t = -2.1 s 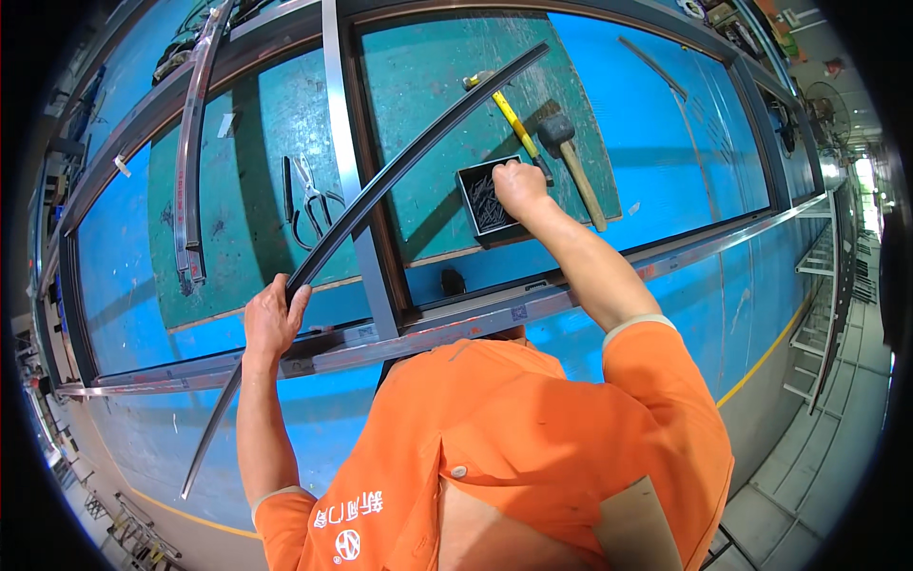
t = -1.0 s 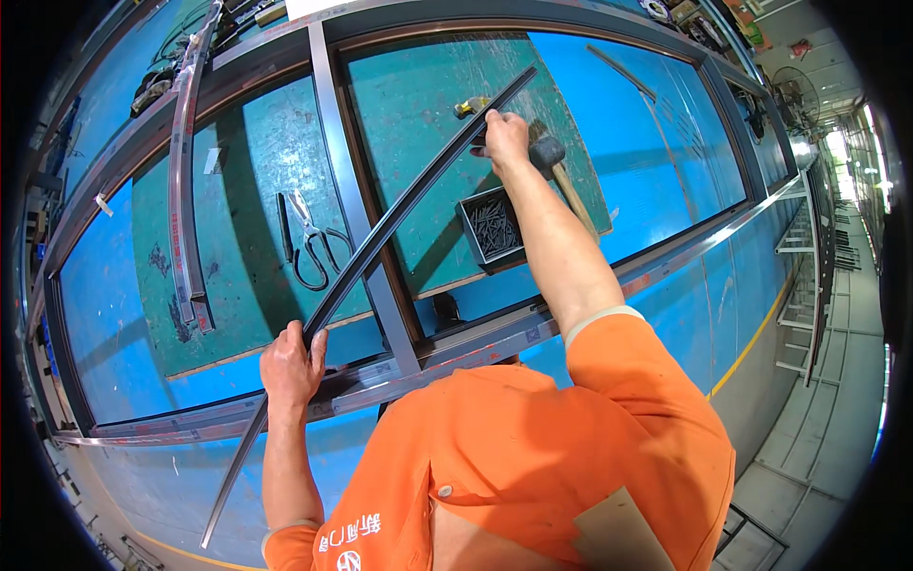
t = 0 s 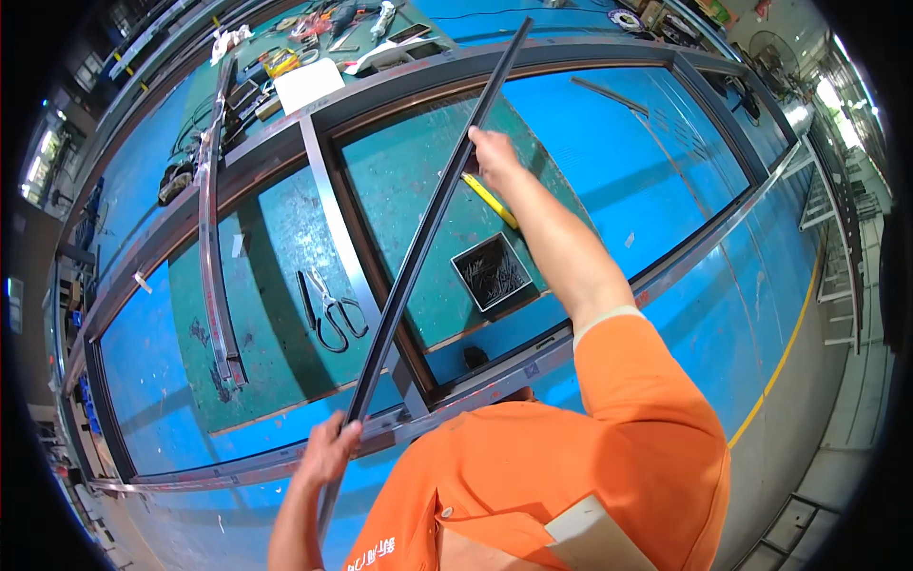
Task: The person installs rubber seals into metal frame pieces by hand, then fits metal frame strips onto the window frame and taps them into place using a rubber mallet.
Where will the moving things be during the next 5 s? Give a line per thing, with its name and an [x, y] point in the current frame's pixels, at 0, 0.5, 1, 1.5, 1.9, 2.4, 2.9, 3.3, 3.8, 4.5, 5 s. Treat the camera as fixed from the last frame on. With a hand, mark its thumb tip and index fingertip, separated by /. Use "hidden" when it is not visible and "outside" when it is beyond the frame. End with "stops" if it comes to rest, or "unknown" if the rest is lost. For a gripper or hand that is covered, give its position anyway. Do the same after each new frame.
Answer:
long dark metal frame strip: [409, 271] [407, 250] [401, 273] [403, 281] [405, 276] [422, 224] [429, 240] [431, 235] [423, 269] [435, 255] [437, 238]
left hand: [357, 420]/[353, 428] [373, 354]/[364, 369] [372, 368]/[364, 382] [374, 370]/[365, 381] [377, 371]/[368, 382] [377, 367]/[366, 375] [373, 426]/[372, 441] [377, 395]/[381, 402] [392, 352]/[403, 361] [406, 358]/[416, 352] [408, 358]/[409, 344]
right hand: [465, 141]/[455, 156] [491, 279]/[496, 278] [517, 276]/[525, 275] [423, 242]/[422, 254] [426, 237]/[431, 256] [416, 249]/[422, 261] [467, 183]/[465, 197] [493, 270]/[498, 270] [468, 295]/[462, 304] [427, 330]/[439, 343] [429, 316]/[434, 311]

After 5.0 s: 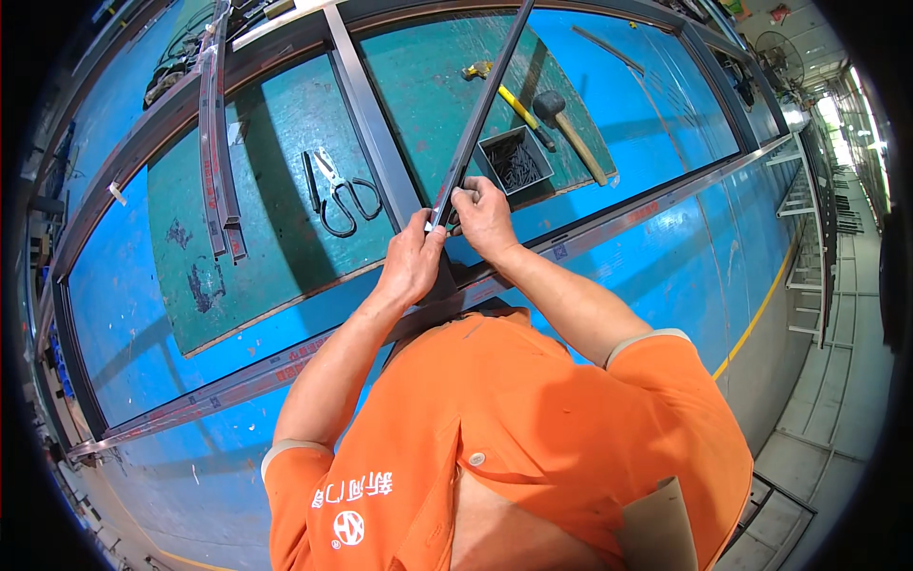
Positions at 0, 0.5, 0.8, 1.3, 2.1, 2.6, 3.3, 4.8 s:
long dark metal frame strip: [478, 117] [503, 72] [510, 64] [520, 76] [627, 108] [702, 221] [701, 206] [709, 209]
left hand: [438, 234]/[434, 225] [436, 243]/[440, 239] [435, 238]/[435, 228] [453, 274]/[434, 243] [523, 285]/[513, 252] [563, 385]/[546, 384] [519, 403]/[492, 396] [541, 385]/[526, 392]
right hand: [457, 196]/[460, 195] [466, 169]/[467, 181] [447, 211]/[452, 204] [494, 81]/[486, 96] [653, 115]/[639, 96] [787, 129]/[784, 112] [783, 135]/[779, 127] [774, 139]/[771, 138]

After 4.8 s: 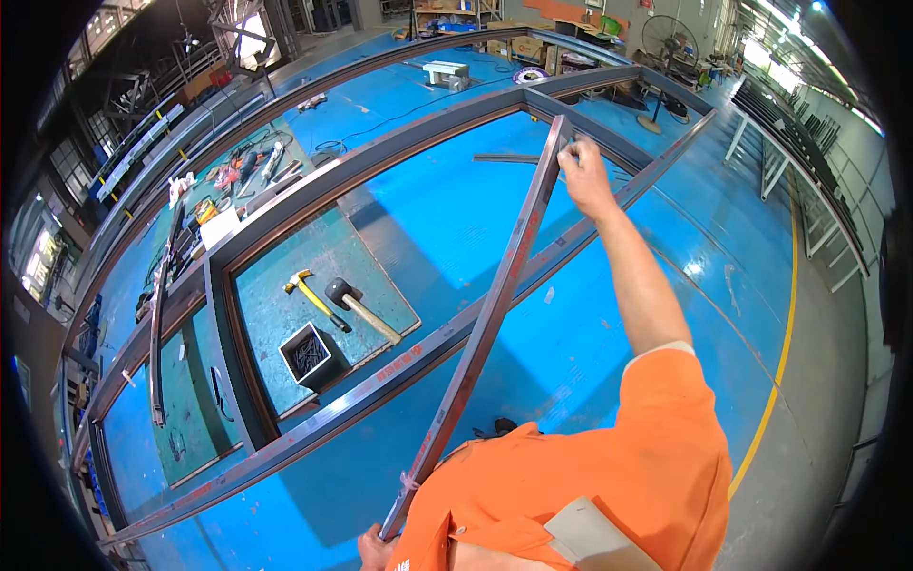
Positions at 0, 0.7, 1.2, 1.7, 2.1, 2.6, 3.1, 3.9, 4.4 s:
long dark metal frame strip: [489, 317] [324, 463] [371, 449] [383, 439] [384, 437] [384, 435] [382, 433] [368, 424] [385, 386]
left hand: [400, 534]/[388, 540] [175, 479]/[202, 482] [193, 524]/[209, 517] [223, 538]/[241, 535] [232, 537]/[248, 533] [237, 537]/[252, 532] [239, 538]/[254, 533] [225, 528]/[238, 523] [210, 511]/[224, 503]
right hand: [557, 152]/[558, 154] [484, 397]/[481, 388] [517, 335]/[521, 326] [517, 309]/[520, 312] [519, 303]/[521, 307] [522, 297]/[521, 300] [520, 294]/[517, 294] [509, 289]/[513, 288] [539, 234]/[540, 220]

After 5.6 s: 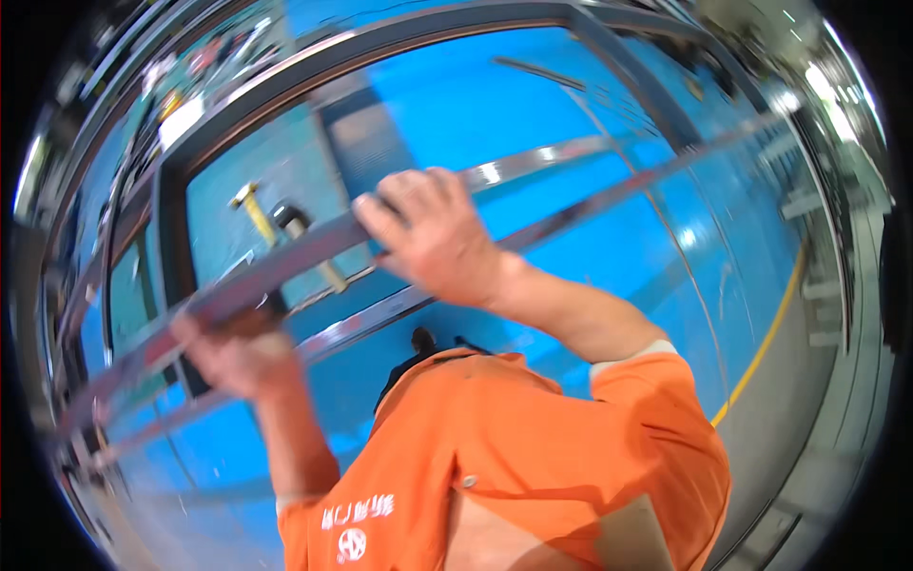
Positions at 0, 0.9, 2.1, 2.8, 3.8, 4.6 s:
long dark metal frame strip: [321, 243] [440, 240] [511, 250] [458, 290] [458, 277] [461, 283]
rubber mallet with wooden handle: [305, 240] [305, 240] [305, 240] [305, 240] [520, 183] [543, 181]
left hand: [194, 321]/[205, 298] [452, 236]/[427, 244] [440, 276]/[415, 299] [446, 274]/[441, 296] [441, 266]/[438, 288] [437, 274]/[436, 296]
right hand: [385, 241]/[370, 205] [575, 180]/[570, 165] [550, 229]/[557, 232] [447, 219]/[447, 213] [554, 176]/[544, 182] [566, 159]/[555, 164]

